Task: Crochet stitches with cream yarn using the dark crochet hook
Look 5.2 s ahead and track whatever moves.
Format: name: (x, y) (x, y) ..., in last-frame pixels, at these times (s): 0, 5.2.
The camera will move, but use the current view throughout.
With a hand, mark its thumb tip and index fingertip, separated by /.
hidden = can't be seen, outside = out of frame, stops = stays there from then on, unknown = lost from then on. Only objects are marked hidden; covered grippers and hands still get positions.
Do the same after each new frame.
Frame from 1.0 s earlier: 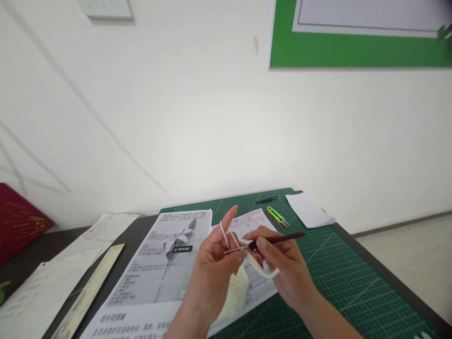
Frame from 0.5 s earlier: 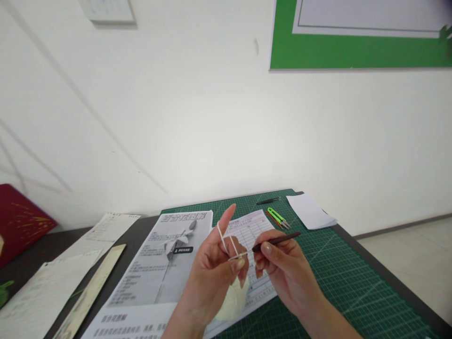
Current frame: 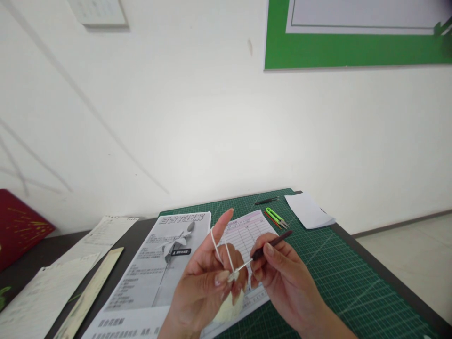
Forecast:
left hand: (226, 274)/(227, 214) (221, 268)/(213, 209)

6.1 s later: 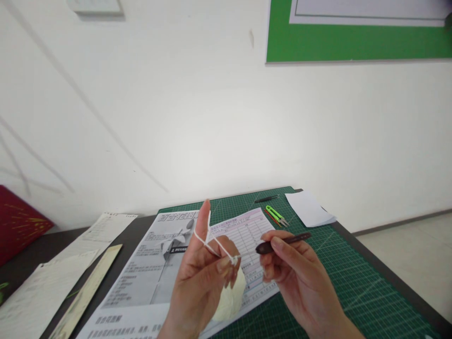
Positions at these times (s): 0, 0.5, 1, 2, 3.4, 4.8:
dark-handled crochet hook: (275, 246) (275, 246) (257, 273) (275, 260) (278, 256) (270, 252)
cream yarn crochet piece: (234, 261) (241, 253) (236, 258) (226, 271) (230, 280) (243, 287)
left hand: (225, 255)/(204, 203) (236, 251)/(199, 208) (231, 257)/(226, 210) (220, 268)/(229, 212) (224, 278)/(240, 219) (233, 285)/(249, 222)
right hand: (275, 240)/(266, 239) (270, 245)/(266, 239) (266, 292)/(251, 282) (282, 263)/(276, 260) (287, 249)/(280, 253) (272, 238)/(265, 246)

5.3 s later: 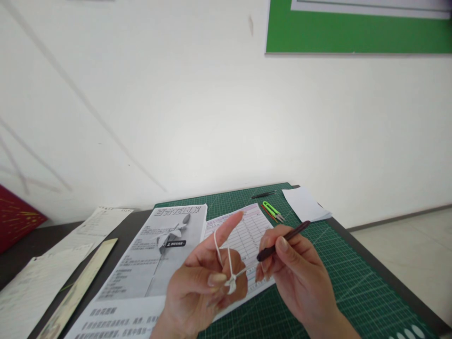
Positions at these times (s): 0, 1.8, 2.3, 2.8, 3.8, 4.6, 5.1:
dark-handled crochet hook: (272, 250) hidden hidden (279, 290) (266, 240) (267, 261) (270, 253)
cream yarn crochet piece: (232, 284) (232, 275) (233, 265) (228, 265) (236, 250) (227, 257) (223, 261)
left hand: (223, 282)/(243, 217) (221, 275)/(228, 211) (221, 265)/(209, 213) (217, 264)/(217, 213) (234, 252)/(222, 213) (221, 258)/(234, 216) (215, 262)/(233, 217)

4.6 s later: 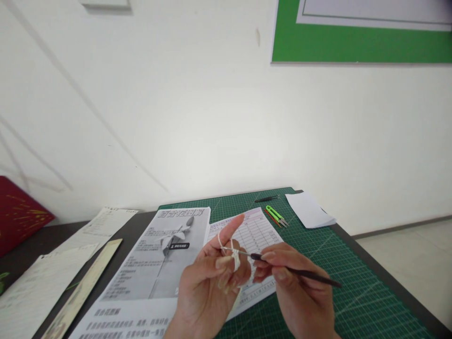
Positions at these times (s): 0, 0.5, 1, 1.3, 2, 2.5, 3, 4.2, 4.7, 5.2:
dark-handled crochet hook: (275, 265) (278, 256) (279, 257) (283, 257) (264, 244) (262, 246) stops
cream yarn crochet piece: (235, 259) (231, 263) (231, 269) (232, 271) (241, 266) (246, 263) (246, 261) (241, 260) stops
left hand: (230, 260)/(242, 219) (224, 264)/(241, 220) (223, 270)/(243, 222) (224, 271)/(245, 223) (239, 270)/(245, 229) (248, 268)/(251, 228) (253, 264)/(257, 232) (241, 256)/(243, 227) (240, 255)/(240, 218) (241, 256)/(239, 214)
right hand: (277, 271)/(272, 265) (286, 259)/(282, 253) (290, 259)/(284, 261) (294, 261)/(287, 264) (270, 235)/(262, 237) (263, 242)/(256, 241) (261, 240)/(255, 243) (258, 243)/(251, 241) (259, 242)/(253, 237) (261, 242)/(256, 237)

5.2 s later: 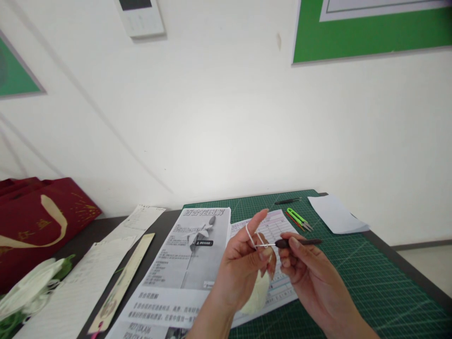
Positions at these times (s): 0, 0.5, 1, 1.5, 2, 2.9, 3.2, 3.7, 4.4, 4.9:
dark-handled crochet hook: (287, 243) (289, 243) (290, 245) (290, 245) (290, 246) (289, 245) (292, 248) (298, 252) (313, 259) (317, 264)
cream yarn crochet piece: (273, 253) (268, 256) (268, 259) (268, 259) (269, 259) (268, 260) (269, 265) (267, 273) stops
left hand: (272, 251)/(266, 213) (267, 253)/(262, 208) (267, 255)/(262, 211) (268, 258)/(264, 211) (267, 256)/(262, 210) (266, 256)/(265, 210) (264, 262)/(269, 211) (257, 269)/(269, 217) stops
right hand: (290, 240)/(283, 235) (291, 241)/(285, 236) (292, 246)/(287, 237) (291, 245)/(287, 236) (291, 245)/(287, 237) (293, 245)/(288, 238) (295, 246)/(288, 243) (304, 248)/(296, 249) (320, 258)/(310, 260) (326, 267)/(315, 266)

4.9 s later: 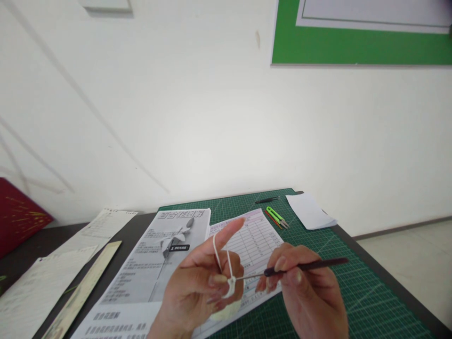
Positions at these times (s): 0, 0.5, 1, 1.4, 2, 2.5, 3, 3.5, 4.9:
dark-handled crochet hook: (285, 269) (291, 275) (295, 278) (291, 275) (271, 251) (267, 249) (267, 248) (272, 251) (265, 261)
cream yarn crochet piece: (231, 287) (232, 286) (231, 285) (231, 288) (243, 263) (252, 257) (255, 258) (258, 260) (241, 274)
left hand: (222, 282)/(241, 222) (225, 279)/(241, 221) (223, 283)/(238, 222) (222, 283)/(239, 222) (242, 269)/(246, 219) (249, 254)/(240, 214) (251, 250)/(241, 213) (255, 274)/(255, 220) (234, 273)/(231, 209)
right hand: (294, 271)/(284, 271) (296, 277)/(287, 278) (298, 285)/(289, 281) (297, 281)/(288, 278) (273, 250)/(268, 247) (264, 251)/(261, 245) (264, 251)/(264, 248) (267, 255)/(269, 249) (271, 260)/(263, 255)

